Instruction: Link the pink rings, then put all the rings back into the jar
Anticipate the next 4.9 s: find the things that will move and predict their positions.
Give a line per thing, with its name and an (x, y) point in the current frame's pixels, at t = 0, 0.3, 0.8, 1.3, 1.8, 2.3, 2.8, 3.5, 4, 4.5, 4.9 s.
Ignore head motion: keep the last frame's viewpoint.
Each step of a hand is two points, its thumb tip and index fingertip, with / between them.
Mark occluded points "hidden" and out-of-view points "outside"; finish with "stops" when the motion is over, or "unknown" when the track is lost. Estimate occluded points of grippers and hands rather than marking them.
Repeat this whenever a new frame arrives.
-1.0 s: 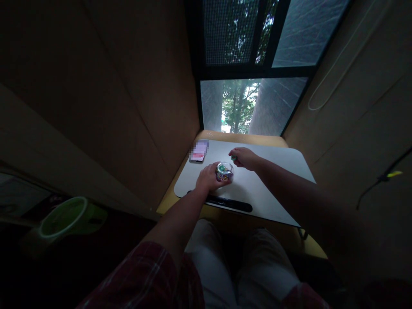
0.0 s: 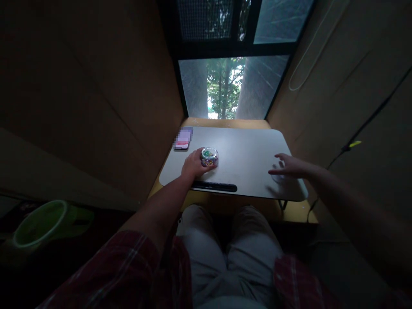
clear jar of colorful rings: (209, 158) (208, 159) (236, 183) (238, 172) (237, 154) (238, 150) stops
clear round jar lid: (278, 173) (276, 171) (261, 168) (246, 163) (239, 149) (239, 144) stops
left hand: (215, 166)/(206, 150) (214, 166)/(204, 150) (244, 197)/(233, 173) (245, 187)/(235, 161) (239, 164)/(234, 145) (239, 158)/(235, 142) stops
right hand: (270, 170)/(274, 157) (270, 175)/(271, 167) (259, 157)/(265, 159) (238, 162)/(245, 156) (237, 153)/(236, 149) (236, 150)/(241, 141) (236, 150)/(240, 140) (237, 151)/(241, 142) (235, 149)/(241, 144) (237, 150)/(241, 137) (238, 151)/(240, 140)

